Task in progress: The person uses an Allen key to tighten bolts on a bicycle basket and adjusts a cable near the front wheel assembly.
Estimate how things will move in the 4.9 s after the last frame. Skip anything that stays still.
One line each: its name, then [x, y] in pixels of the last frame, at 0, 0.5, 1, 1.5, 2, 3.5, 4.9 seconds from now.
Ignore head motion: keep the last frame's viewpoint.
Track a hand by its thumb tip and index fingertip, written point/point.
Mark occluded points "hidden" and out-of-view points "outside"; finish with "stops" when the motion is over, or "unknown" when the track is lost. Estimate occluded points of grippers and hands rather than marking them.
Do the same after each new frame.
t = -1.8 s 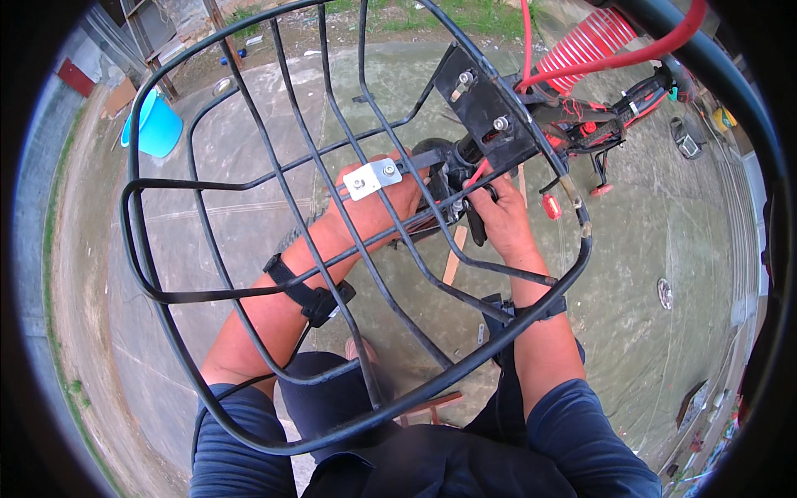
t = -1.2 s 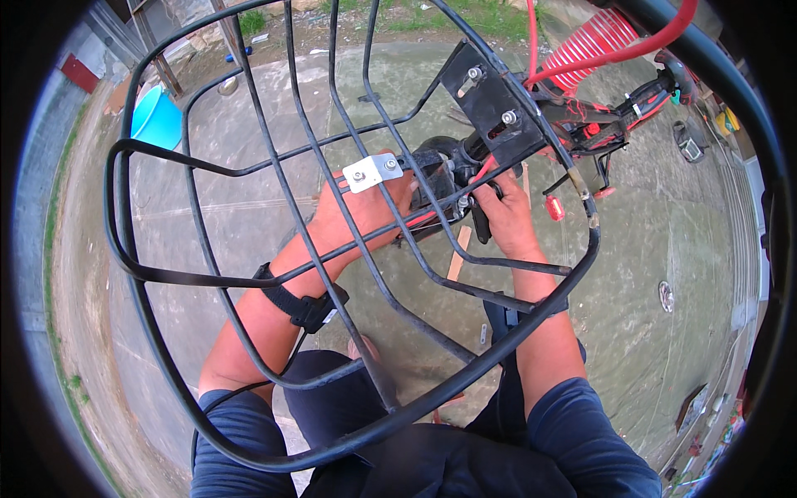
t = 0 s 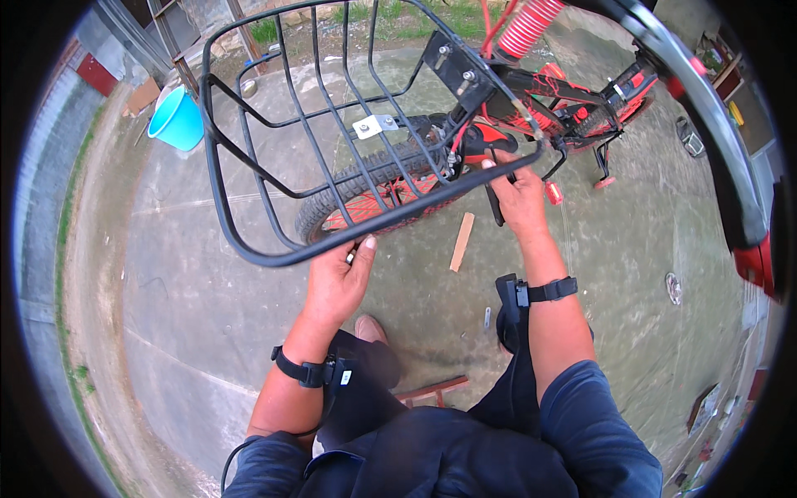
black folding Allen key set: [496, 203] [515, 294] [538, 331] [537, 330] [540, 323] [530, 319] [468, 332]
small silver wrench: [351, 255] [419, 293] [453, 343] [451, 332] [461, 334] [451, 328] [398, 330]
left hand: [372, 242]/[369, 240] [442, 275]/[449, 283] [455, 271]/[470, 276] [451, 275]/[461, 281] [457, 275]/[466, 280] [446, 267]/[458, 271] [383, 275]/[400, 284]
right hand: [487, 164]/[490, 154] [483, 241]/[469, 238] [478, 281]/[467, 268] [475, 281]/[465, 276] [478, 270]/[470, 271] [469, 273]/[462, 268] [443, 314]/[446, 309]

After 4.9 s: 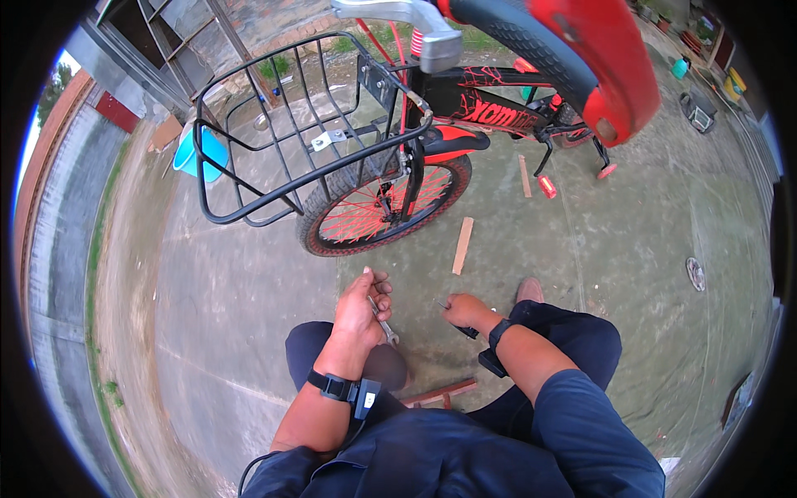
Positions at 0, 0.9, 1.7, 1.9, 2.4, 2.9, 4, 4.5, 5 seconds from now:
black folding Allen key set: [466, 330] [460, 352] stops
small silver wrench: [381, 320] [384, 295] [404, 255] [398, 253] hidden hidden hidden hidden hidden
left hand: [365, 269]/[383, 277] [354, 261]/[379, 268] [385, 267]/[399, 272] [386, 256]/[401, 263] [338, 210]/[343, 215] [356, 188]/[351, 190] [410, 181]/[394, 165] [406, 182]/[388, 157] [381, 189]/[365, 167]
right hand: [443, 314]/[448, 309] [422, 300]/[425, 298] [422, 239]/[420, 245] [407, 235]/[405, 239] [409, 157]/[417, 137] [400, 156]/[409, 139] [467, 169]/[457, 170] [442, 151]/[437, 147] [424, 154]/[427, 159]

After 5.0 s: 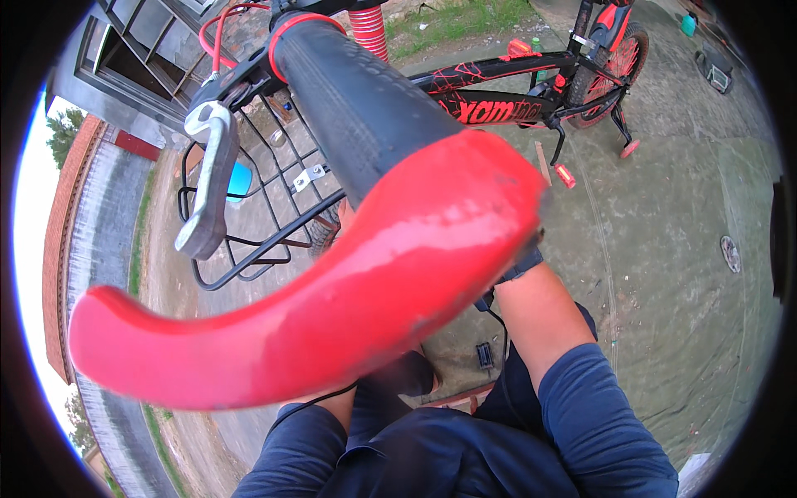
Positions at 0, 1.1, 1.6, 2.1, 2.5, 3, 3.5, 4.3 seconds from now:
small silver wrench: hidden hidden hidden hidden hidden hidden [447, 163] [419, 140]
left hand: [389, 200]/[370, 180] [409, 192]/[386, 168] stops
right hand: [422, 163]/[428, 167] [434, 171]/[431, 160] [447, 174]/[443, 169] [439, 156]/[438, 150] [434, 150]/[434, 151] [434, 164]/[432, 160] [454, 168]/[449, 161] [431, 144]/[429, 146]

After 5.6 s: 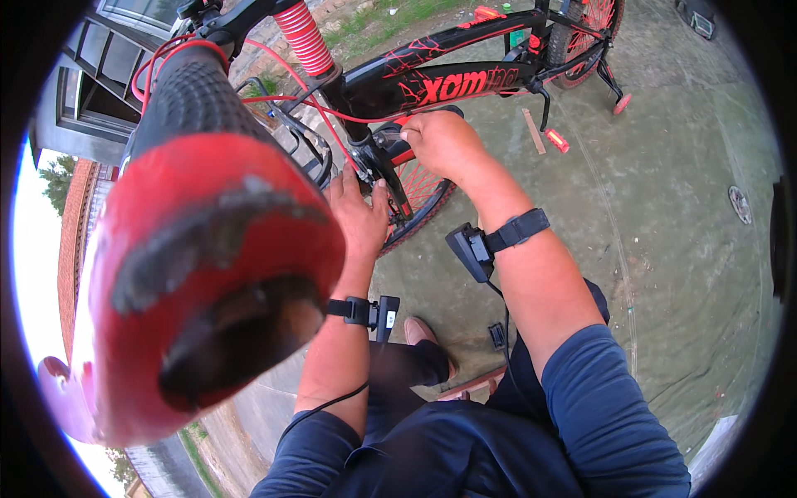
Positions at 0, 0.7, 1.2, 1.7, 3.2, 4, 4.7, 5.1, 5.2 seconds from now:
small silver wrench: [391, 133] [391, 150] [382, 134] [387, 131] [381, 131] [392, 154] [400, 146] [388, 130] [384, 129]
right hand: [406, 136]/[409, 137] [407, 164]/[413, 165] [396, 138]/[400, 140] [399, 139]/[404, 142] [388, 129]/[392, 126] [412, 175]/[413, 173] [416, 148]/[413, 143] [398, 132]/[405, 126] [392, 129]/[399, 124]

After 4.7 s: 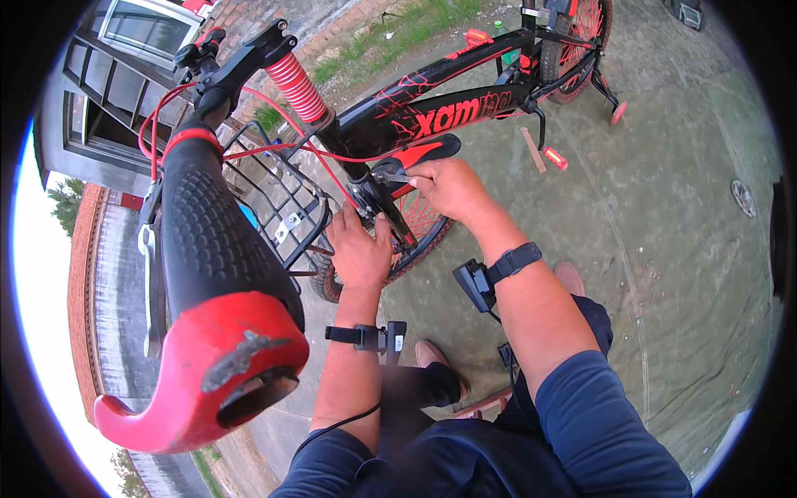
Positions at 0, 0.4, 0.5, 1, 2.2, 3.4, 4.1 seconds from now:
small silver wrench: [398, 179] [385, 166] [382, 166] [382, 177] [393, 193] [381, 171] [386, 189]
right hand: [414, 181]/[412, 175] [395, 167]/[401, 161] [388, 165]/[396, 160] [394, 178]/[401, 176] [408, 208]/[411, 203] [392, 171]/[394, 171] [411, 206]/[411, 203]

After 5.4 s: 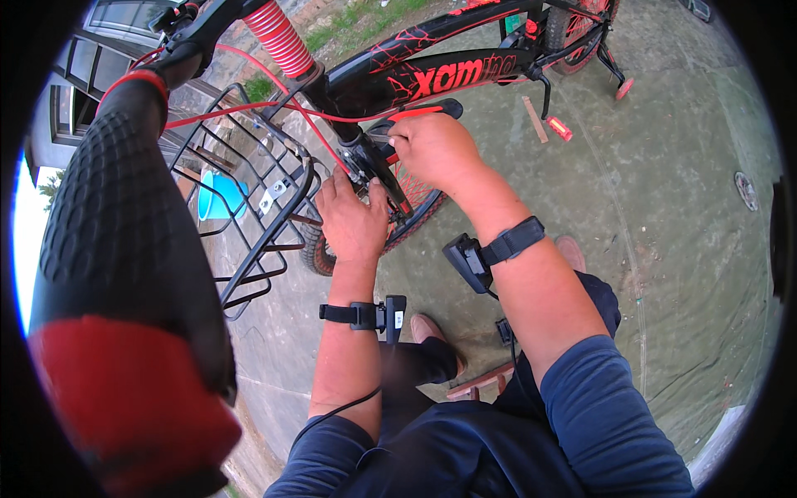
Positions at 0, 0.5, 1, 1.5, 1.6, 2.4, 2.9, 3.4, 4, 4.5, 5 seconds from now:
small silver wrench: [380, 138] [386, 156] [394, 151] [402, 138] [396, 139] [381, 146] [395, 152] [387, 136] [388, 151] [396, 148] [401, 145]
right hand: [396, 142]/[397, 138] [404, 172]/[409, 172] [415, 170]/[418, 170] [421, 142]/[419, 137] [414, 136]/[410, 133] [395, 149]/[398, 151] [420, 173]/[418, 171] [407, 140]/[414, 144] [407, 160]/[408, 157] [421, 163]/[421, 162] [420, 156]/[422, 156]

